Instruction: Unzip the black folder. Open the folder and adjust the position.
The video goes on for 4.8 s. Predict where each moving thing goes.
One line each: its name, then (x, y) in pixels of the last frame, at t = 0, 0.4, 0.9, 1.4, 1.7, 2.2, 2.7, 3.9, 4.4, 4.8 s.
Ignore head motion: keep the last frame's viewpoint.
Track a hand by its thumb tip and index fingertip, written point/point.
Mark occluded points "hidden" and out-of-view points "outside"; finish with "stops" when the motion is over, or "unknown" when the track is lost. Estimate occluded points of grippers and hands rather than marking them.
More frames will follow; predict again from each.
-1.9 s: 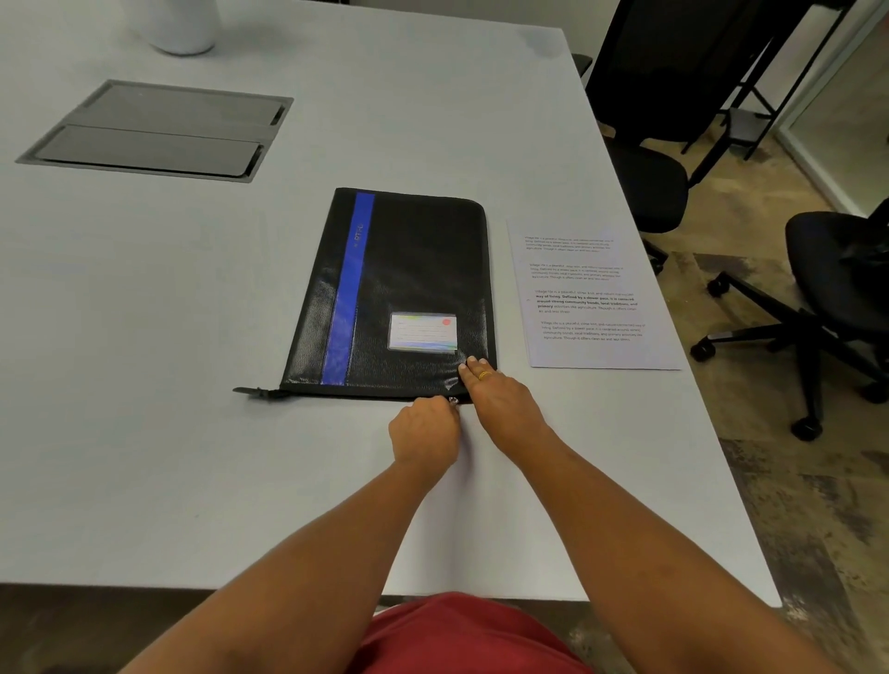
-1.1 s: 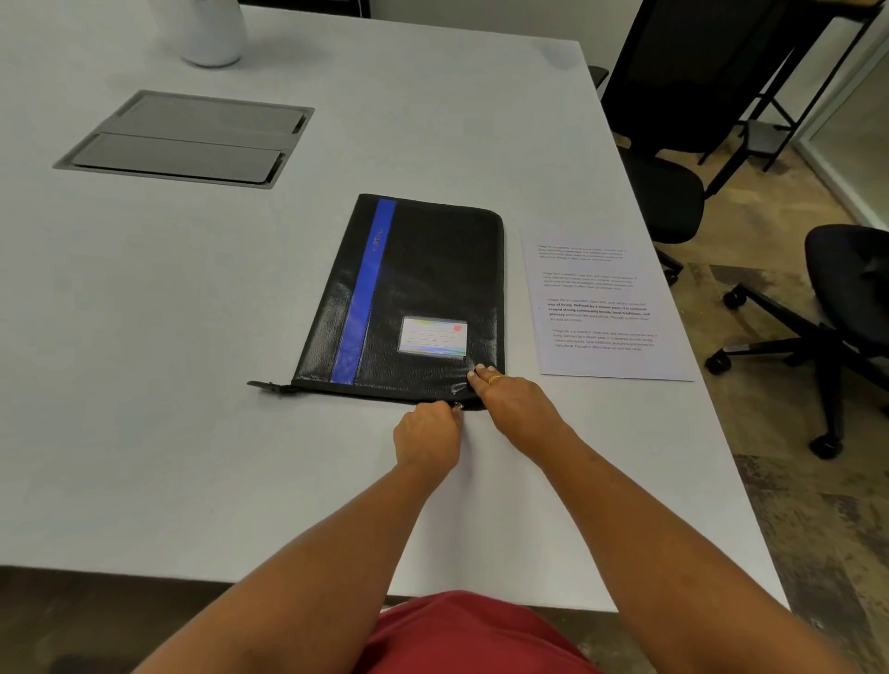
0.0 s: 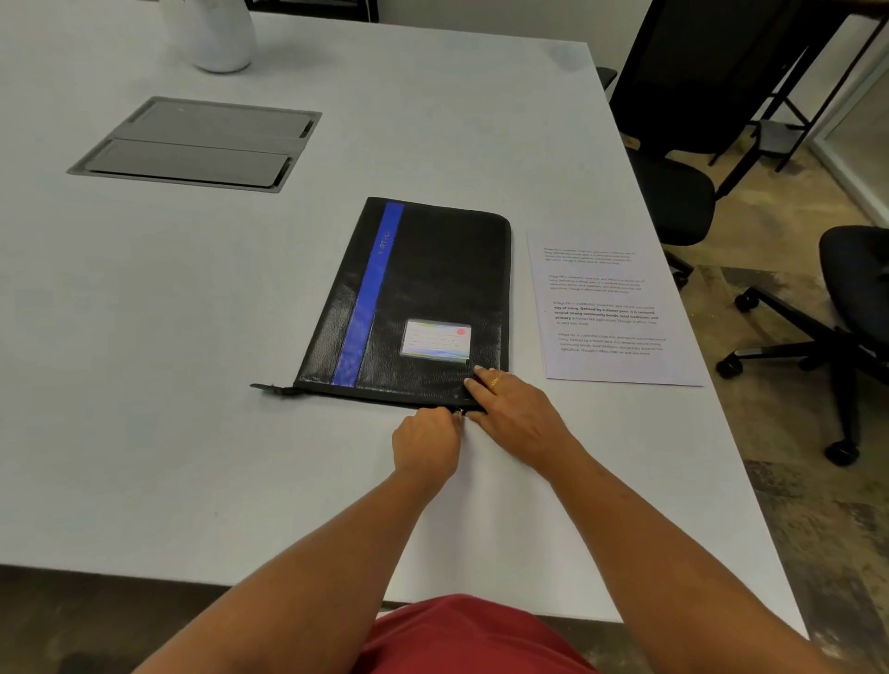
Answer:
black zip folder with blue stripe: (415, 303) (419, 304) (429, 304) (429, 304) (431, 305) (429, 309) (429, 307) (396, 281) (322, 283) (311, 287)
left hand: (452, 409)/(438, 421) (436, 404)/(424, 422) (414, 406)/(398, 430) (401, 407)/(387, 431) (309, 414)/(298, 438) (300, 420)/(286, 440) (305, 427)/(291, 456) (463, 253)/(436, 273) (247, 203)/(240, 176) (259, 322)/(262, 285)
right hand: (467, 404)/(465, 368) (490, 398)/(467, 364) (507, 393)/(481, 361) (503, 395)/(480, 364) (508, 399)/(489, 364) (505, 394)/(494, 372) (502, 403)/(494, 375) (514, 286)/(488, 270) (330, 258)/(310, 240) (421, 369)/(421, 359)

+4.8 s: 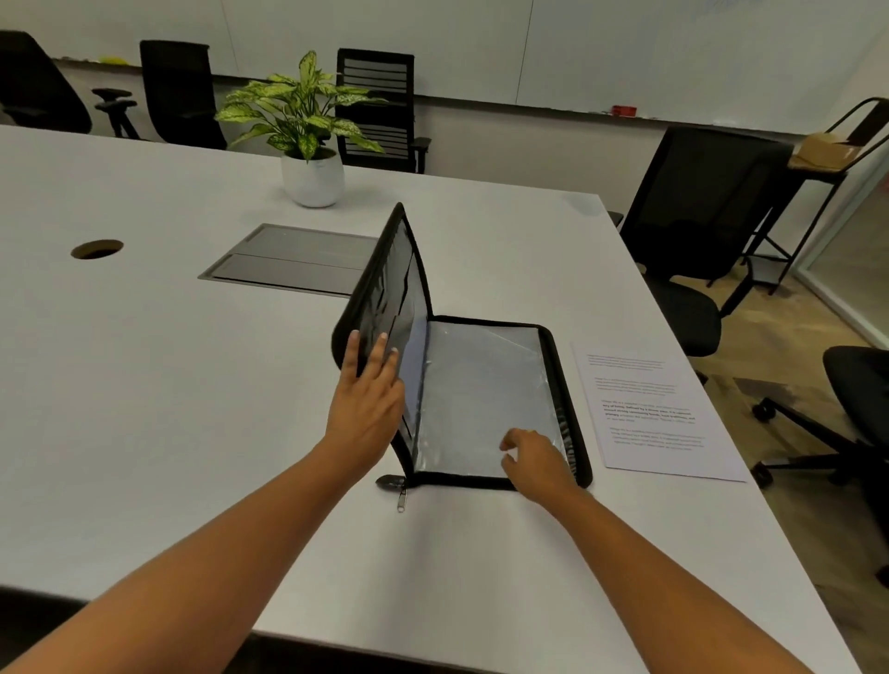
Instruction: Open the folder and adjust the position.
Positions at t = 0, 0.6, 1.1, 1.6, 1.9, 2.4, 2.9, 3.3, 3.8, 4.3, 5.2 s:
black zip folder with blue stripe: (431, 378) (413, 391) (414, 396) (411, 397) (405, 397) (388, 387) (393, 388) (415, 399) (422, 402) (437, 404) (438, 407)
left hand: (391, 403)/(392, 375) (416, 465)/(399, 434) (406, 468)/(391, 430) (395, 467)/(407, 437) (388, 462)/(386, 442) (439, 502)/(417, 449) (436, 491)/(415, 450) (416, 474)/(390, 447) (394, 481)/(355, 443) (406, 473)/(376, 438) (433, 458)/(419, 438)
right hand: (506, 450)/(502, 443) (554, 483)/(566, 474) (548, 486)/(559, 479) (545, 507)/(553, 487) (529, 516)/(530, 500) (455, 528)/(444, 516) (491, 490)/(488, 460) (425, 536)/(440, 508) (523, 517)/(538, 497) (501, 548)/(531, 540) (548, 516)/(545, 516)

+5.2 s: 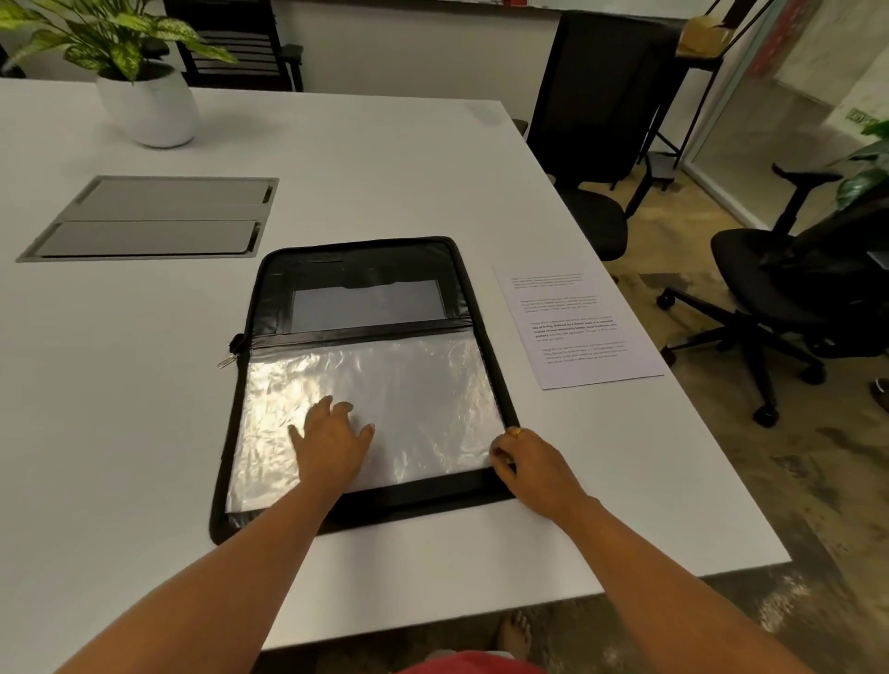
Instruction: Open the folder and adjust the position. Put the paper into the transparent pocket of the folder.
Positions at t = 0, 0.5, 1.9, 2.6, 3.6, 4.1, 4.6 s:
printed white paper: (572, 322) (584, 315) (575, 285) (624, 284) (597, 327) stops
left hand: (367, 422)/(348, 403) (517, 356)/(503, 356) (530, 328)/(518, 336) (546, 322)/(563, 303) (502, 395)/(476, 389) (465, 398)/(474, 397) (486, 417)/(479, 408)
right hand: (494, 452)/(492, 452) (585, 380)/(586, 383) (641, 317)/(635, 308) (660, 315)/(662, 304) (620, 364)/(617, 355) (622, 368)/(620, 358) (627, 361)/(623, 351)

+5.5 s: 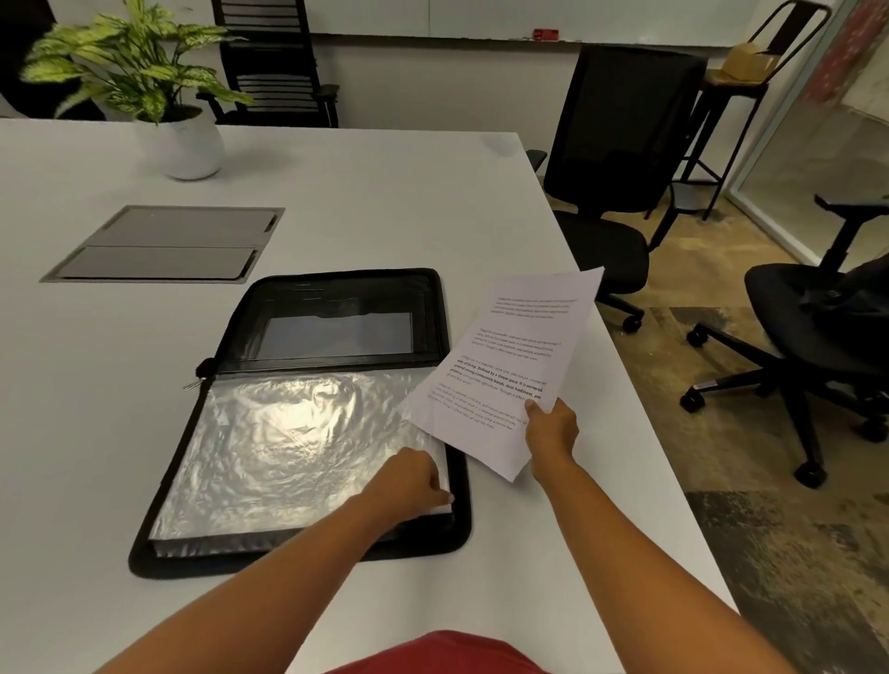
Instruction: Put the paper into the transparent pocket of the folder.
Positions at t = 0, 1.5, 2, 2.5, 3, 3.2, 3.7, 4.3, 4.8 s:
printed white paper: (506, 364) (484, 406) (485, 406) (483, 408) (472, 420) (470, 422) (425, 425) (342, 434) (295, 442)
left hand: (449, 492)/(427, 505) (449, 487)/(453, 493) (439, 502)/(427, 460) (434, 472)/(431, 472) (413, 539)/(410, 529) (417, 532)/(412, 528) (431, 515)/(421, 516) (418, 533)/(416, 525) (428, 508)/(429, 505)
right hand: (530, 403)/(531, 395) (445, 478)/(454, 460) (437, 476)/(458, 450) (465, 450)/(466, 457) (473, 471)/(473, 474) (506, 464)/(506, 463) (504, 452)/(504, 460) (460, 469)/(463, 456) (446, 424)/(423, 467)

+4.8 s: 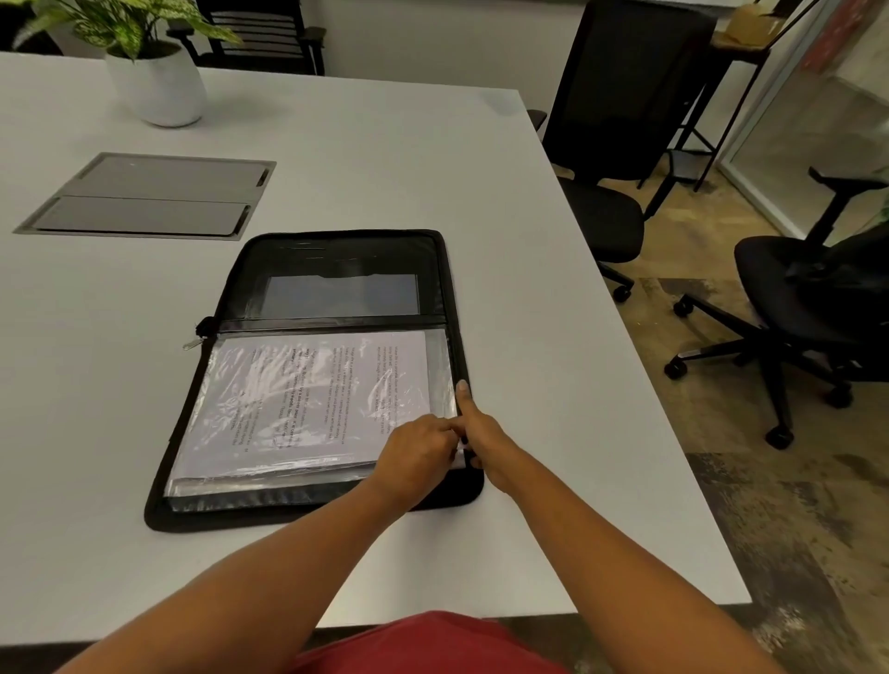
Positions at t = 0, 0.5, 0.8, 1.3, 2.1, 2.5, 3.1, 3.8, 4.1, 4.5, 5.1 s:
black zip folder with blue stripe: (331, 354) (331, 354) (331, 355) (322, 354) (321, 361) (325, 369) (333, 367) (318, 371) (314, 374) (309, 377) (318, 385)
printed white paper: (310, 400) (305, 402) (305, 402) (304, 404) (304, 414) (343, 416) (347, 416) (376, 406) (375, 405) (377, 392) (398, 376)
left hand: (443, 464)/(446, 460) (397, 421)/(393, 421) (359, 431)/(356, 423) (308, 441)/(303, 421) (261, 481)/(264, 435) (328, 487)/(328, 461) (263, 436)/(249, 391) (286, 441)/(288, 435) (261, 419)/(248, 394) (267, 436)/(242, 411) (272, 468)/(257, 436)
right hand: (461, 383)/(435, 425) (442, 448)/(449, 457) (474, 462)/(476, 461) (415, 448)/(415, 448) (402, 467)/(409, 468) (464, 453)/(468, 451) (397, 502)/(408, 504) (482, 441)/(498, 428) (445, 485)/(461, 514) (478, 472)/(486, 487) (504, 416)/(523, 406)

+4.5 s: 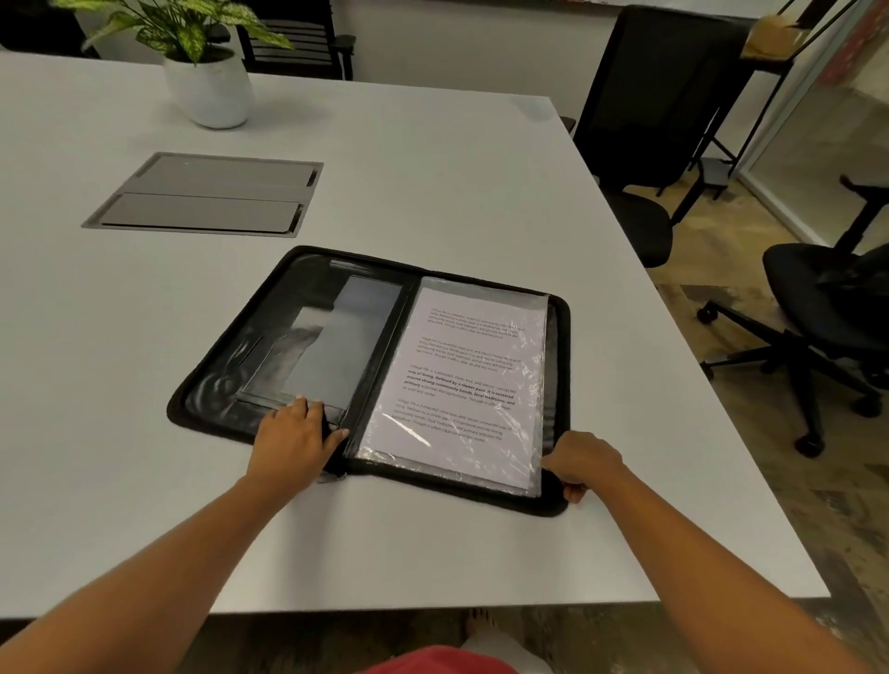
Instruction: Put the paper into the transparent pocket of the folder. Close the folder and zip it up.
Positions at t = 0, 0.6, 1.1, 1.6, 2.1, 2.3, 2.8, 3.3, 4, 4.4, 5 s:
black zip folder with blue stripe: (383, 367) (392, 375) (389, 374) (387, 373) (385, 378) (381, 379) (391, 380) (475, 366) (492, 373) (491, 371) (490, 358)
printed white paper: (463, 381) (482, 365) (477, 375) (477, 375) (477, 375) (477, 375) (477, 375) (477, 375) hidden hidden hidden
left hand: (344, 424)/(316, 399) (352, 454)/(333, 424) (335, 454)/(309, 415) (236, 447)/(199, 456) (159, 428)/(161, 435) (148, 400)/(154, 400) (264, 278)/(319, 295) (410, 409)/(407, 425) (425, 482)/(422, 429) (424, 470)/(422, 424) (422, 453)/(417, 407)
right hand: (549, 464)/(559, 478) (572, 409)/(588, 401) (560, 433)/(585, 410) (546, 459)/(572, 425) (544, 460)/(570, 431) (513, 433)/(552, 405) (273, 340)/(314, 259) (551, 332)/(555, 305) (554, 455)/(584, 423) (537, 462)/(582, 422) (533, 445)/(577, 407)

